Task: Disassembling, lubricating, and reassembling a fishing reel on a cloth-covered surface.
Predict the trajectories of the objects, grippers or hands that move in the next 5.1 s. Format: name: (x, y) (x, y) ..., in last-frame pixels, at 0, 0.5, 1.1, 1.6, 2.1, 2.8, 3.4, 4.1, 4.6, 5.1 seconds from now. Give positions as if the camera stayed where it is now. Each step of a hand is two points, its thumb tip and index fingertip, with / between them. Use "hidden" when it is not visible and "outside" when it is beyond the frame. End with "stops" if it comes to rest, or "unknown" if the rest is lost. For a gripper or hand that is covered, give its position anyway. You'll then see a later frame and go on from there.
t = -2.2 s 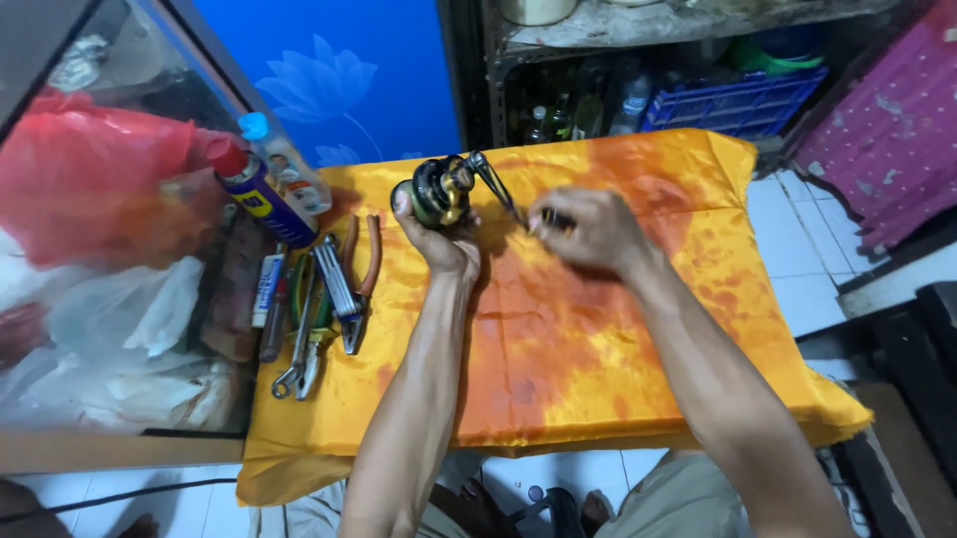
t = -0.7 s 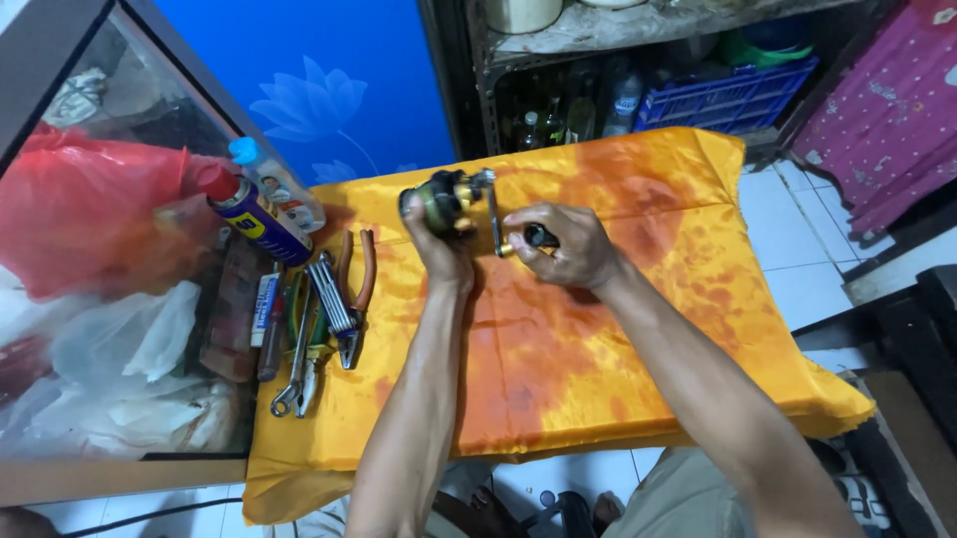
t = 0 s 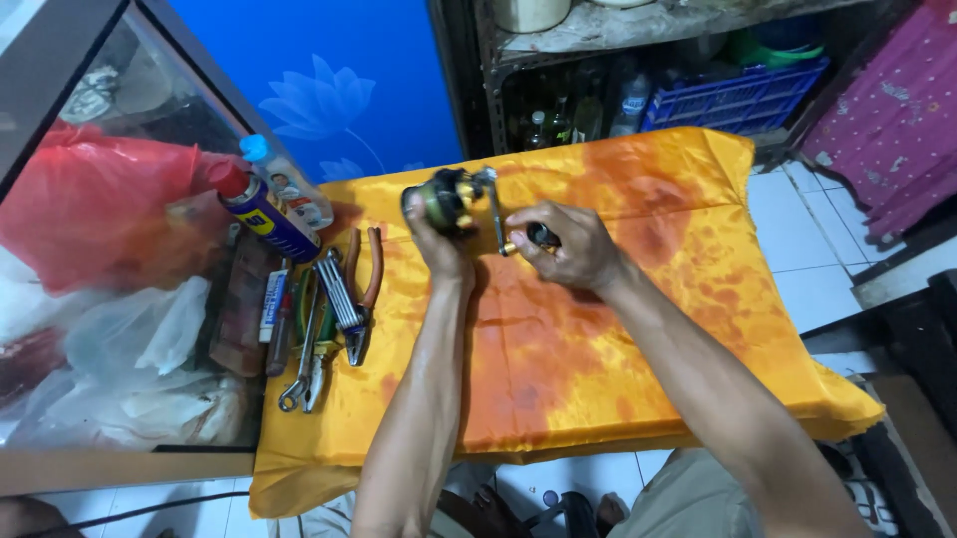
black and gold fishing reel: (444, 200) (454, 212) (487, 215) (425, 207) (491, 221) (437, 199) (475, 197) (480, 201) (498, 214) (497, 231)
left hand: (407, 191)/(434, 191) (408, 202)/(441, 189) (472, 198)/(478, 202) (378, 205)/(420, 200) (474, 199)/(482, 203) (394, 190)/(431, 188) (498, 211)/(446, 177) (501, 213)/(454, 188) (531, 224)/(480, 189) (477, 223)/(482, 201)
right hand: (518, 232)/(517, 218) (562, 168)/(565, 157) (575, 181)/(583, 164) (530, 215)/(530, 207) (589, 158)/(596, 149) (518, 241)/(517, 225) (585, 172)/(577, 159) (587, 169)/(578, 159) (637, 147)/(616, 139) (599, 151)/(617, 127)

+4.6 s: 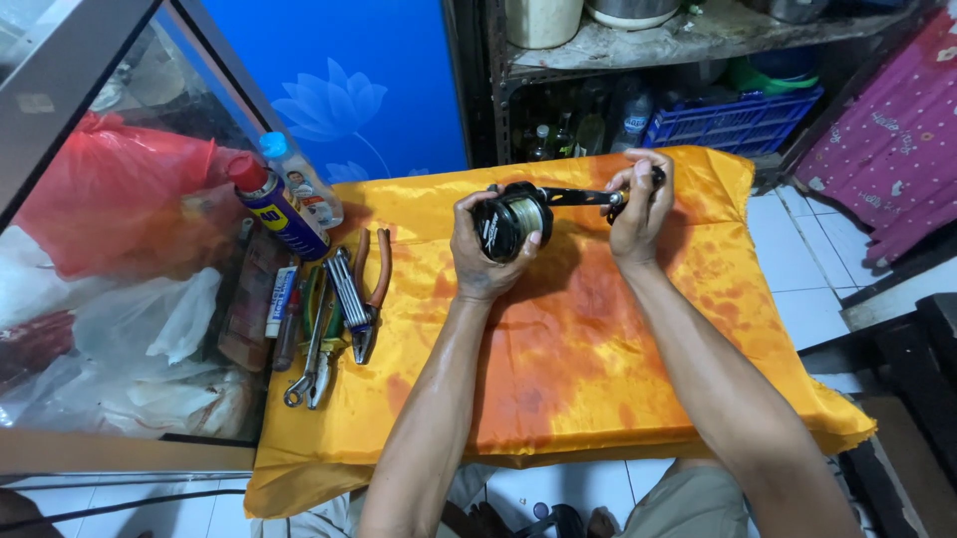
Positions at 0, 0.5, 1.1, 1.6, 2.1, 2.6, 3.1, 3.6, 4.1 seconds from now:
black and gold fishing reel: (511, 221) (510, 237) (461, 213) (466, 208) (479, 205) (511, 204) (515, 207) stops
left hand: (544, 232)/(495, 196) (492, 228)/(497, 208) (420, 198)/(452, 197) (414, 201)/(460, 206) (420, 196)/(476, 200) (469, 201)/(518, 195) (474, 204)/(524, 193) (467, 202)/(530, 195) (472, 199)/(534, 195)
right hand: (649, 163)/(629, 154) (612, 165)/(630, 143) (554, 210)/(564, 182) (552, 197)/(582, 154) (509, 246)/(517, 205) (510, 230)/(544, 182) (514, 230)/(546, 180) stops

